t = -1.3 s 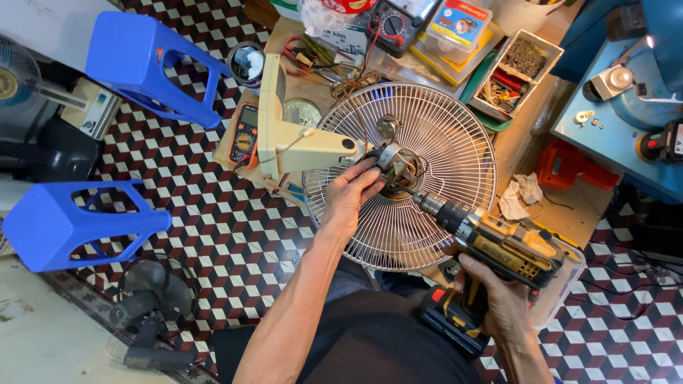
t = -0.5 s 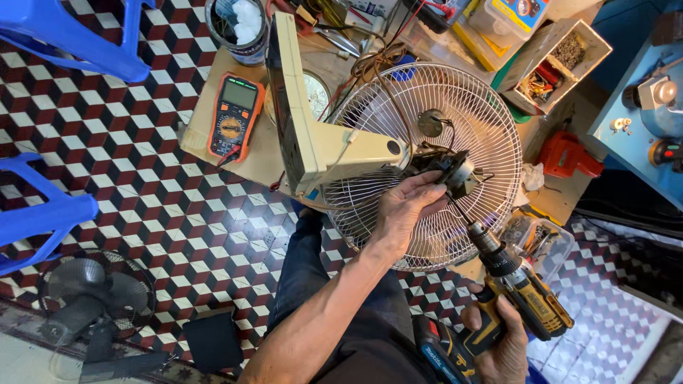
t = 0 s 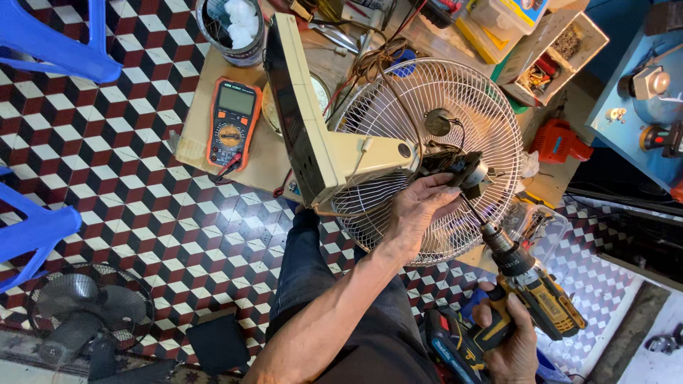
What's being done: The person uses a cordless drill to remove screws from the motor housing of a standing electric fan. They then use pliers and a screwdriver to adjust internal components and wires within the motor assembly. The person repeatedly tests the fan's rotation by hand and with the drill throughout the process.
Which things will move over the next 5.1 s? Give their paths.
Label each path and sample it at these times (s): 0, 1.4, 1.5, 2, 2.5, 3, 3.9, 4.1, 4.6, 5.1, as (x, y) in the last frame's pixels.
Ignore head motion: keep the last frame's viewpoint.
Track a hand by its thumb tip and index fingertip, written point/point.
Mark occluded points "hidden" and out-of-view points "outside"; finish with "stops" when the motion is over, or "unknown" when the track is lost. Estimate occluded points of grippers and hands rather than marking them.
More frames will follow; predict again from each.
yellow and black cordless drill: (530, 292) (496, 257) (499, 258) (499, 264) (506, 276) (508, 274) (494, 268) (488, 271) (483, 270) (491, 267)
left hand: (454, 194)/(449, 179) (397, 187)/(397, 174) (395, 184)/(393, 172) (399, 187)/(395, 173) (401, 209)/(398, 196) (403, 204)/(401, 192) (415, 201)/(413, 190) (413, 204)/(412, 194) (410, 212)/(400, 197) (391, 185)/(380, 171)
right hand: (512, 298)/(501, 278) (480, 269)/(468, 254) (482, 269)/(470, 254) (481, 276)/(470, 264) (485, 289)/(475, 276) (486, 288)/(477, 276) (475, 279)/(466, 271) (473, 286)/(463, 274) (467, 281)/(457, 271) (475, 282)/(465, 266)

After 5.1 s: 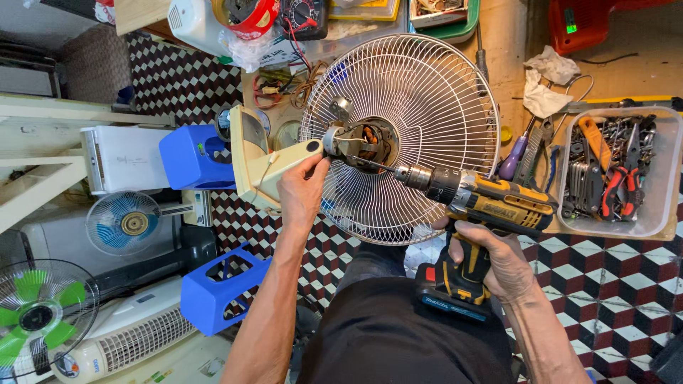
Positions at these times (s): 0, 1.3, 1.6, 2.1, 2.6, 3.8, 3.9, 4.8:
yellow and black cordless drill: (493, 205) (468, 219) (464, 224) (470, 224) (464, 218) (452, 205) (451, 205) (456, 192)
left hand: (326, 162)/(320, 154) (333, 161)/(329, 158) (332, 162)/(330, 159) (334, 162)/(332, 160) (333, 163)/(333, 164) (333, 162)/(333, 162) (333, 162)/(333, 162) (335, 157)/(333, 149)
right hand: (463, 228)/(453, 213) (438, 243)/(432, 229) (433, 247)/(424, 234) (436, 248)/(429, 235) (433, 241)/(425, 226) (424, 231)/(417, 222) (423, 229)/(416, 223) (425, 220)/(419, 217)

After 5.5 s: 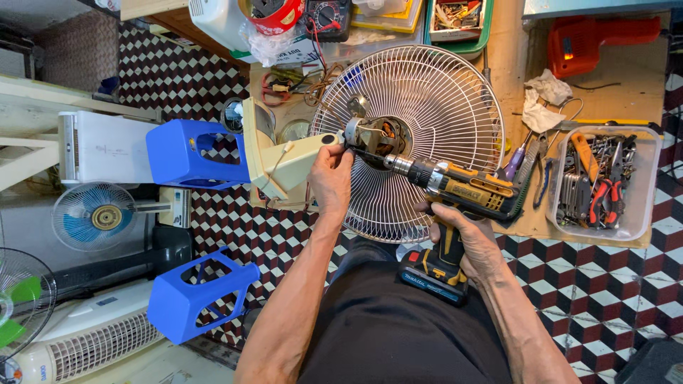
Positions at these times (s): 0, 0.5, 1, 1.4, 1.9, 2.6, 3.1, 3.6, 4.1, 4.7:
yellow and black cordless drill: (463, 189) (462, 188) (463, 186) (464, 188) (465, 185) (465, 177) (582, 239) outside outside outside
left hand: (350, 150)/(345, 149) (351, 151)/(347, 150) (350, 151)/(346, 150) (352, 155)/(347, 150) (346, 159)/(347, 145) (346, 156)/(345, 144) (383, 131)/(385, 118) outside outside outside
right hand: (438, 210)/(431, 199) (445, 206)/(433, 198) (445, 206)/(434, 197) (441, 207)/(433, 205) (437, 205)/(433, 209) (435, 200)/(425, 196) (535, 255)/(531, 244) (669, 266)/(676, 242) (682, 248)/outside (655, 230)/(639, 217)

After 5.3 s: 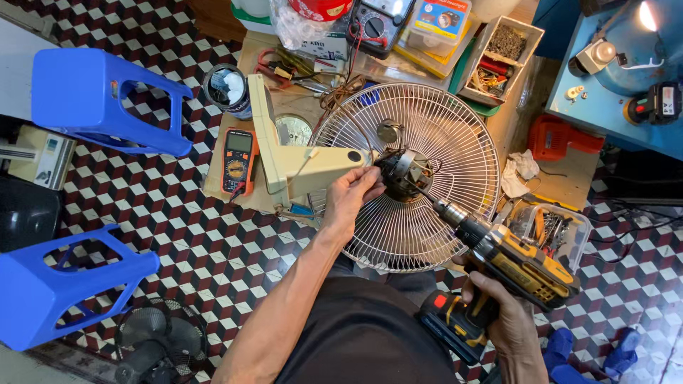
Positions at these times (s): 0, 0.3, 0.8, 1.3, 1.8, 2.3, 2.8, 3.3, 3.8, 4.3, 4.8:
yellow and black cordless drill: (512, 262) (493, 269) (487, 271) (485, 273) (482, 274) (480, 278) (481, 278) (483, 278) (480, 278) (474, 282) (473, 282)
left hand: (373, 174)/(377, 171) (386, 170)/(388, 172) (392, 170)/(393, 174) (387, 175)/(391, 175) (389, 177)/(392, 176) (387, 177)/(391, 175) (382, 181)/(387, 178) (381, 174)/(386, 179) (384, 178)/(386, 180) (374, 184)/(380, 181) (374, 185)/(378, 181)
right hand: (476, 276)/(473, 257) (457, 276)/(454, 258) (450, 277)/(453, 256) (449, 279)/(450, 258) (447, 281)/(448, 260) (445, 284)/(448, 262) (447, 286)/(449, 263) (449, 288)/(452, 265) (447, 287)/(449, 264) (442, 287)/(442, 267) (440, 288)/(441, 270)

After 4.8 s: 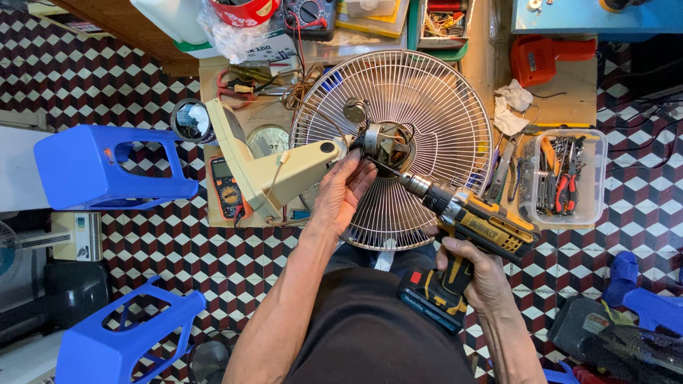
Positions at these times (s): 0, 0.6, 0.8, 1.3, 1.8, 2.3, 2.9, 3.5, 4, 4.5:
yellow and black cordless drill: (480, 226) (487, 208) (484, 203) (483, 205) (483, 205) (484, 199) (485, 194) (486, 196) (495, 201) (659, 203)
left hand: (353, 160)/(358, 155) (353, 157)/(358, 153) (349, 160)/(355, 154) (351, 159)/(356, 155) (349, 158)/(355, 155) (348, 156)/(353, 155) (348, 157)/(352, 155) (354, 159)/(358, 157) (349, 146)/(357, 149) (543, 58)/(541, 51)
right hand: (448, 242)/(445, 224) (458, 230)/(449, 215) (452, 225)/(439, 213) (454, 229)/(446, 214) (456, 227)/(447, 213) (457, 224)/(450, 209) (455, 216)/(449, 208) (461, 217)/(453, 207) (468, 225)/(461, 210) (609, 210)/(602, 188)

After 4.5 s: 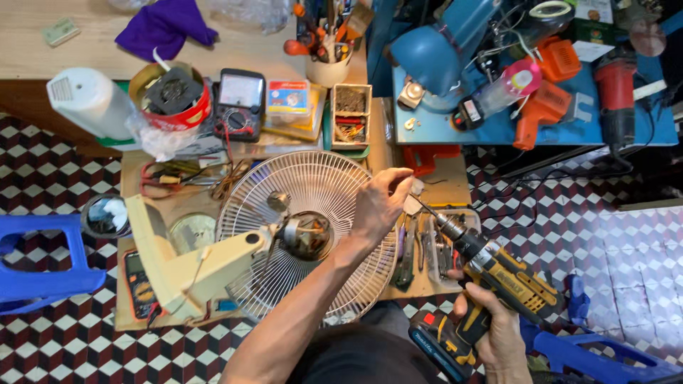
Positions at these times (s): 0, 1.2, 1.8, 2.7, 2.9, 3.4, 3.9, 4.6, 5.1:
yellow and black cordless drill: (502, 277) (513, 220) (413, 208) (405, 228) (394, 222) (387, 229) stops
left hand: (410, 177)/(410, 171) (423, 110)/(419, 108) (260, 208)/(262, 202) (281, 208)/(272, 196) (276, 208)/(267, 195) (273, 212)/(261, 197) (276, 213)/(265, 201) stops
right hand: (474, 285)/(468, 266) (491, 240)/(472, 234) (395, 234)/(389, 224) (386, 251)/(381, 238) (380, 250)/(373, 235) (371, 253)/(363, 243) stops

